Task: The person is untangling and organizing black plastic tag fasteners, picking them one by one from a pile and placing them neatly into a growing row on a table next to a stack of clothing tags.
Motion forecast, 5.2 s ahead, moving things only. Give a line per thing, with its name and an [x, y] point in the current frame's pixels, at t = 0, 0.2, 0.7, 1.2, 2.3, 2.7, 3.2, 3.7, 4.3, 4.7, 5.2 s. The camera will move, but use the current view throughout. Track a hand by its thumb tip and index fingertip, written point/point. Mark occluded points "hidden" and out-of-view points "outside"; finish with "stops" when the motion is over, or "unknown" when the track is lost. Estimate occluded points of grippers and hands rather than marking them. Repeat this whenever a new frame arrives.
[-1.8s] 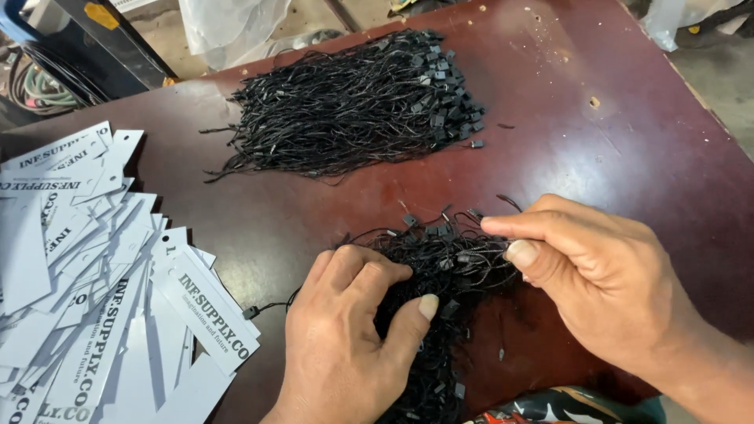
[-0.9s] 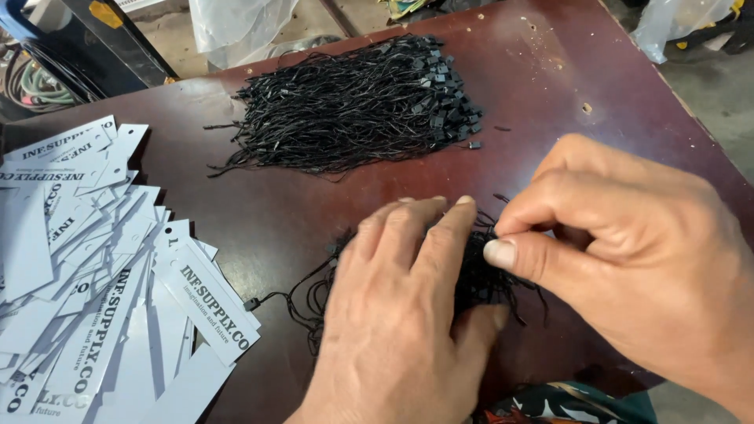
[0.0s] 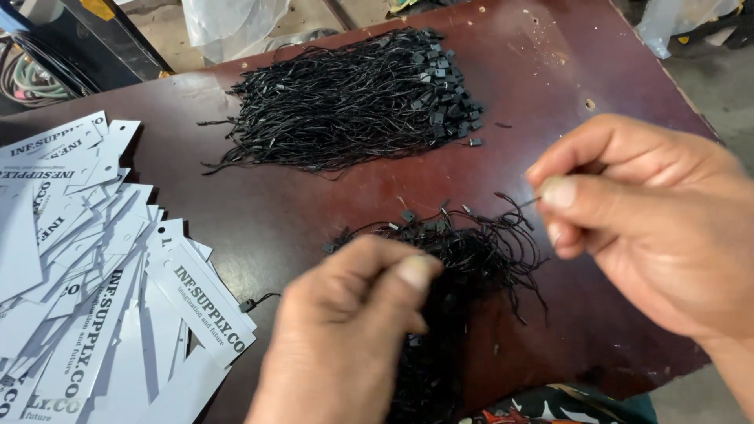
black string tag fastener: [489, 224] [476, 204] [435, 247] [403, 199] [378, 161] [375, 153] [383, 150] hidden hidden hidden hidden
black string tag fastener: hidden hidden hidden hidden hidden hidden hidden hidden [443, 277] [486, 263] [494, 257]
left hand: [425, 261]/[440, 266] [373, 262]/[386, 275] [339, 262]/[347, 270] [282, 227]/[295, 232] [270, 188]/[284, 193] [264, 172]/[275, 182] [274, 163]/[272, 172] [257, 164]/[258, 162] [270, 179]/[271, 165] [468, 298]/[475, 279] [447, 292]/[452, 301]
right hand: [548, 195]/[535, 180] [584, 160]/[567, 142] [565, 198]/[573, 184] [511, 157]/[519, 150] [480, 139]/[475, 143] [472, 124]/[476, 127] [496, 111]/[495, 112] [491, 254]/[487, 250] [456, 281]/[464, 280] [520, 223]/[529, 214] [543, 216]/[545, 211]

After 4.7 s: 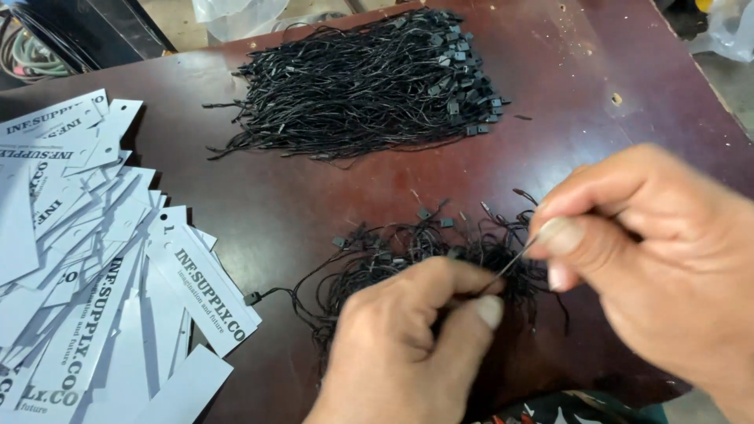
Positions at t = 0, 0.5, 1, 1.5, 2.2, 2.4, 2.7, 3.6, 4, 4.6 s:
black string tag fastener: [509, 265] [518, 259] [592, 232] [535, 281] [488, 186] [431, 154] [398, 152] [390, 138] [390, 134] hidden
left hand: [489, 302]/[496, 282] [466, 295]/[470, 304] [522, 329]/[492, 272] [585, 358]/[547, 261] [372, 222]/[374, 234] [279, 205]/[282, 212] [285, 175]/[282, 182] [291, 142]/[282, 153] [277, 143]/[278, 155] [429, 282]/[419, 282]
right hand: [547, 224]/[557, 215] [572, 217]/[573, 212] [629, 198]/[632, 174] [590, 241]/[599, 213] [593, 118]/[606, 100] [554, 112]/[571, 92] [504, 127]/[510, 126] [484, 115]/[491, 123] [497, 107]/[498, 121] [491, 320]/[497, 301]

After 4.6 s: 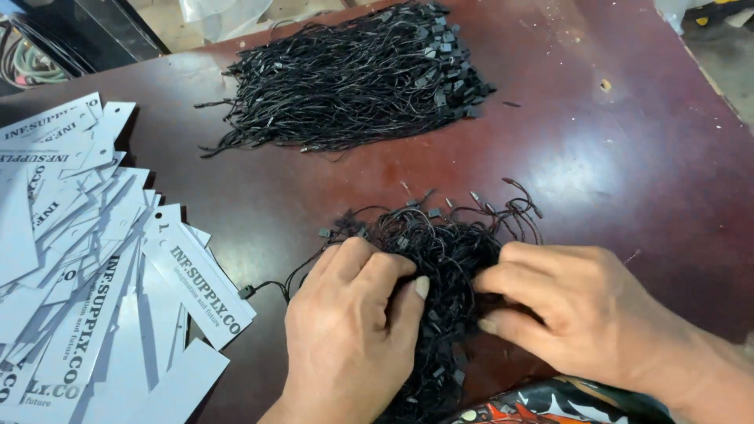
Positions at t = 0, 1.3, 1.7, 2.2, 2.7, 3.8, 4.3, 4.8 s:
black string tag fastener: hidden hidden hidden hidden hidden [429, 297] [460, 298] [476, 309]
left hand: [419, 275]/[410, 276] [385, 244]/[403, 238] [293, 182]/[312, 175] [384, 238]/[398, 222] [386, 348]/[389, 322] [422, 291]/[424, 279] [418, 303]/[410, 221] [462, 306]/[470, 320]
right hand: [484, 312]/[489, 293] [531, 250]/[510, 259] [529, 217]/[498, 201] [500, 232]/[479, 217] [488, 253]/[463, 249] [431, 304]/[439, 292] [478, 296]/[472, 281] [477, 318]/[436, 264]

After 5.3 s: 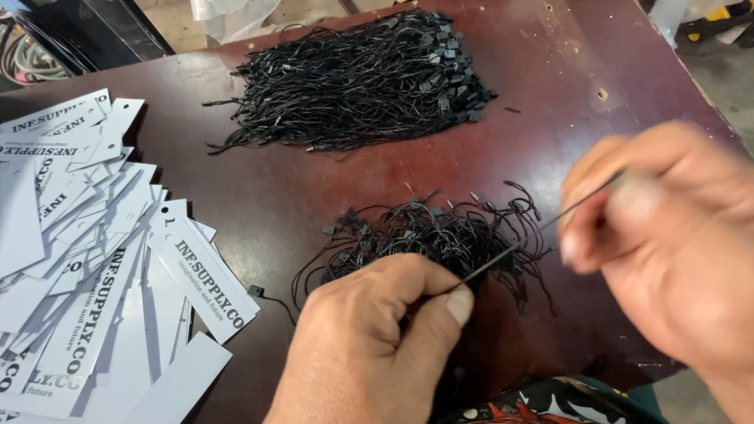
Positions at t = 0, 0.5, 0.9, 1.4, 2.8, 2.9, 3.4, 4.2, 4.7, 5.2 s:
black string tag fastener: [507, 253] [526, 284] [521, 256] [477, 276] [392, 136] [390, 134] [386, 130] hidden hidden hidden
left hand: [456, 299]/[459, 314] [539, 329]/[522, 268] [454, 328]/[471, 326] [528, 326]/[438, 175] [291, 151]/[288, 165] [290, 144]/[283, 158] [280, 144]/[279, 155] [390, 291]/[390, 285] [392, 287]/[391, 280] [435, 334]/[402, 278]
right hand: [612, 204]/[583, 201] [548, 252]/[571, 259] [623, 163]/[619, 132] [498, 253]/[497, 241] [485, 118]/[488, 123] [482, 115]/[489, 120] [480, 108]/[487, 117] [433, 317]/[448, 319] [474, 284]/[471, 284] [465, 267]/[456, 262]

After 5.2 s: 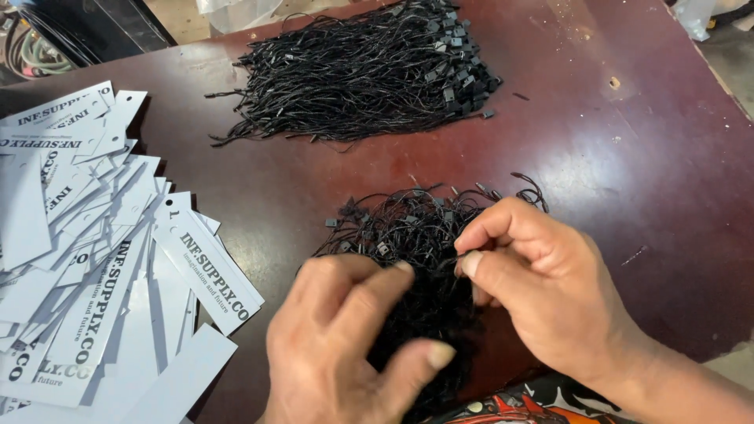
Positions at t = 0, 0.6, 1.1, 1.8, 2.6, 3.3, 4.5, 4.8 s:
black string tag fastener: hidden hidden hidden [440, 284] [474, 275] [472, 262] [517, 198] [525, 252]
left hand: [436, 328]/[404, 270] [413, 284]/[405, 292] [406, 269]/[402, 276] [410, 271]/[403, 273] [464, 277]/[453, 284] [468, 247]/[444, 289] [399, 275]/[406, 263] [514, 298]/[507, 242]
right hand: [468, 260]/[459, 255] [445, 287]/[453, 283] [412, 327]/[450, 336] [459, 286]/[474, 291] [486, 269]/[484, 264] [473, 247]/[481, 270] [657, 136]/[652, 116] [528, 210]/[529, 186]

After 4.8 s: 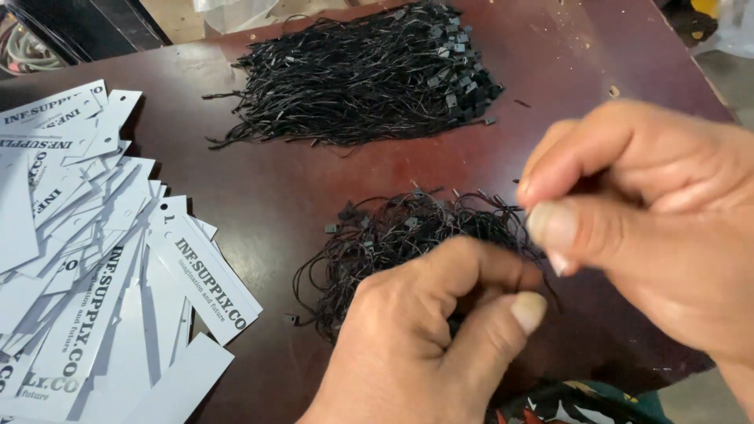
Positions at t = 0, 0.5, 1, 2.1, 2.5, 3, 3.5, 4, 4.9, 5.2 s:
black string tag fastener: [536, 259] [556, 155] [518, 177] [395, 94] [385, 58] [372, 58] [410, 41] [392, 29] [372, 68] hidden
left hand: [527, 307]/[518, 249] [377, 267]/[384, 266] [441, 252]/[456, 267] [275, 120]/[283, 133] [263, 78]/[265, 92] [247, 88]/[247, 98] [379, 62]/[387, 76] [351, 45]/[362, 65] [260, 95]/[259, 106] [250, 83]/[249, 86]
right hand: [538, 216]/[540, 192] [731, 56]/[738, 52] [602, 106]/[613, 87] [504, 54]/[513, 40] [498, 40]/[544, 36] [481, 27]/[490, 32] [427, 5]/outside outside [477, 45]/[475, 41] [511, 25]/[510, 20]

